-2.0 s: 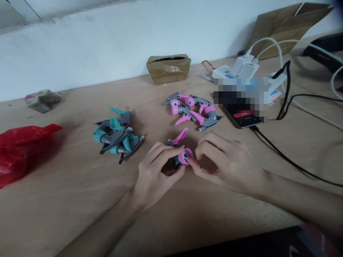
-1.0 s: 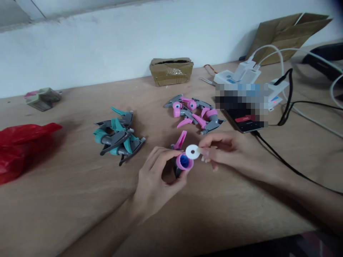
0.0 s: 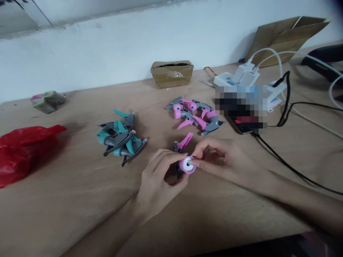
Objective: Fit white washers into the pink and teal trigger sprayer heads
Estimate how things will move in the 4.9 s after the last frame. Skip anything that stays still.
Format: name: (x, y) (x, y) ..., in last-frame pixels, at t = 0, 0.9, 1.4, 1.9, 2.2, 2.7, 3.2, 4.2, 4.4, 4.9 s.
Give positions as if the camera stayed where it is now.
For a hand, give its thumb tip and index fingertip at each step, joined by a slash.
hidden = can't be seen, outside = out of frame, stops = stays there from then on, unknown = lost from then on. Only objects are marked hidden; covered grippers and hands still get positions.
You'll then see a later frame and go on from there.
pink and grey trigger sprayer head: (183, 158) (181, 160) (183, 160) (186, 161) (185, 164) (180, 166) (186, 176) (177, 169) (174, 166) (181, 170)
white washer: (188, 164) (187, 167) (187, 171) (188, 175) (188, 177) (185, 171) (191, 180) (186, 173) (183, 170) (190, 173)
left hand: (185, 170)/(189, 160) (180, 172)/(187, 163) (180, 169)/(185, 162) (186, 177)/(192, 172) (184, 176)/(192, 169) (182, 174)/(186, 166) (189, 184)/(194, 174) (181, 173)/(184, 174) (180, 170)/(181, 170) (183, 173)/(185, 173)
right hand: (194, 163)/(197, 161) (194, 168)/(195, 168) (188, 166)/(187, 166) (193, 175)/(197, 177) (188, 168)/(206, 172) (190, 174)/(204, 166) (198, 190)/(195, 169) (188, 168)/(205, 170) (186, 170)/(201, 174) (189, 171)/(203, 172)

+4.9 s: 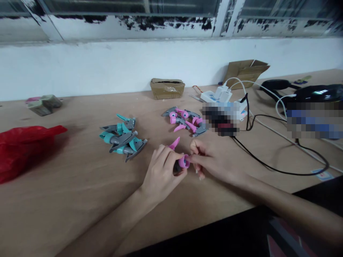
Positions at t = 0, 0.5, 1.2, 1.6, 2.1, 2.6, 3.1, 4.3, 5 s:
pink and grey trigger sprayer head: (180, 158) (177, 147) (166, 145) (162, 136) (176, 120) (187, 119) stops
white washer: (186, 161) (180, 153) hidden hidden hidden hidden (186, 122) stops
pink and grey trigger sprayer head: (171, 113) (171, 113) (171, 114) (175, 117) (182, 138) (183, 139) (175, 146) (189, 156) (188, 158)
white washer: hidden hidden hidden hidden hidden hidden (172, 153) (182, 155) (182, 156)
pink and grey trigger sprayer head: (183, 124) hidden hidden hidden (196, 160) (200, 157) (207, 148) hidden (208, 141)
bunch of pink and grey sprayer heads: (193, 122) (193, 122) (192, 123) (196, 128) (217, 152) (219, 151) (232, 156) (232, 151) (232, 151)
left hand: (180, 162)/(182, 161) (181, 159)/(181, 147) (170, 152)/(165, 149) (166, 143)/(160, 141) (180, 122)/(176, 119) (185, 146)/(188, 138) (175, 157)/(176, 148) (178, 159)/(183, 152) (175, 156)/(183, 155)
right hand: (186, 159)/(195, 159) (191, 161)/(193, 149) (173, 129)/(171, 112) (173, 132)/(173, 118) (184, 165)/(179, 143) (192, 159)/(187, 143) (202, 148)/(204, 143) (185, 157)/(182, 154) (186, 156)/(183, 155)

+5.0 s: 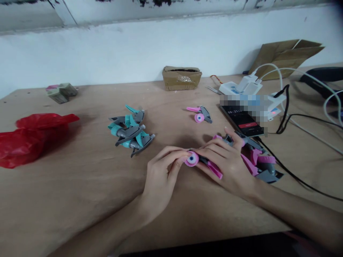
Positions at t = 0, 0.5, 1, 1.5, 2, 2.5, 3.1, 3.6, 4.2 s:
pink and grey trigger sprayer head: (199, 161) (204, 163) (180, 155) (183, 158) (184, 156) (183, 154) stops
white washer: (191, 158) (196, 160) (177, 156) (185, 161) (185, 159) (185, 156) stops
left hand: (184, 157)/(193, 157) (195, 170)/(194, 152) (185, 160)/(178, 154) (187, 164)/(184, 161) (187, 161)/(184, 161) (187, 159)/(183, 157) (190, 159)/(185, 160) (190, 160)/(185, 160) (188, 157)/(184, 158)
right hand: (196, 159)/(193, 157) (198, 163)/(197, 159) (198, 178)/(193, 151) (196, 165)/(187, 161) (195, 160)/(188, 162) (200, 158)/(189, 157) (199, 156)/(191, 160) (199, 156)/(191, 159) (200, 157)/(189, 157)

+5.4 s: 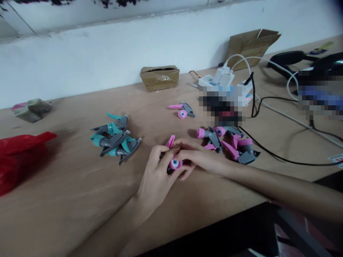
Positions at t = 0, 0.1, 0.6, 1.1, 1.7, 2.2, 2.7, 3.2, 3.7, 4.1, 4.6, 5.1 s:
pink and grey trigger sprayer head: (173, 157) (171, 156) (166, 151) (167, 151) (170, 150) (172, 151) (169, 152) (163, 149) (157, 146) (154, 144) (153, 144) (158, 148)
white washer: (175, 163) (173, 163) hidden hidden hidden hidden hidden (173, 151) (177, 139) (172, 147) (174, 149) (174, 141)
left hand: (183, 164)/(181, 154) (183, 167)/(180, 152) (169, 161)/(172, 147) (168, 160)/(173, 148) (172, 160)/(177, 150) (175, 161)/(178, 152) (174, 161)/(177, 149) (167, 158)/(169, 146) (163, 154)/(163, 143) (161, 151)/(157, 140) (160, 150)/(155, 140) (165, 155)/(162, 144)
right hand: (173, 159)/(169, 152) (173, 158)/(169, 152) (168, 158)/(164, 148) (167, 158)/(164, 147) (169, 157)/(166, 145) (173, 157)/(169, 143) (173, 159)/(166, 143) (175, 154)/(166, 138) (178, 141)/(185, 134) (176, 146)/(175, 149) (175, 152)/(172, 150) (181, 145)/(176, 146)

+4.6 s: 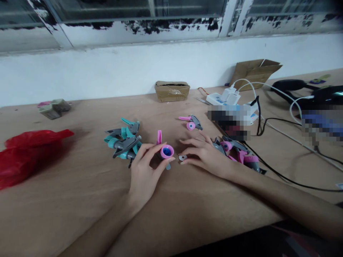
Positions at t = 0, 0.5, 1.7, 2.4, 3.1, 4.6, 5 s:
pink and grey trigger sprayer head: (165, 151) (169, 155) (178, 162) stops
white washer: (182, 158) (185, 149) (183, 167) stops
left hand: (170, 157)/(166, 147) (175, 163)/(174, 152) (183, 172)/(184, 160) stops
right hand: (184, 161)/(180, 158) (191, 154)/(186, 154) (188, 168)/(185, 165) (186, 169)/(186, 167) (187, 170)/(185, 169) (188, 168)/(184, 167) (184, 169)/(184, 167)

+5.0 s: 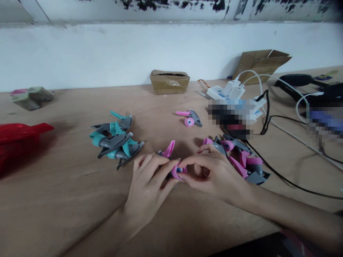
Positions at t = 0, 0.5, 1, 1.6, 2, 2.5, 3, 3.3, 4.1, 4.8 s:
pink and grey trigger sprayer head: (173, 164) (173, 158) (175, 123) (178, 120) stops
white washer: (180, 170) (178, 166) (178, 126) (181, 123) stops
pink and grey trigger sprayer head: (215, 146) (215, 146) (215, 146) (214, 148) (192, 163) (184, 168) (172, 161) (180, 162) stops
left hand: (178, 174)/(180, 164) (176, 169)/(180, 159) (176, 134)/(181, 121) (212, 150)/(211, 139) (193, 167)/(188, 155) (186, 168)/(181, 159) (180, 163)/(176, 159) (185, 169)/(184, 158) (188, 166)/(184, 155) (191, 168)/(184, 155)
right hand: (180, 174)/(181, 170) (184, 169)/(182, 170) (217, 119)/(215, 120) (222, 140)/(217, 133) (197, 180)/(187, 159) (193, 179)/(193, 159) (184, 178)/(179, 165) (186, 177)/(184, 160) (186, 178)/(187, 158) (186, 178)/(186, 158)

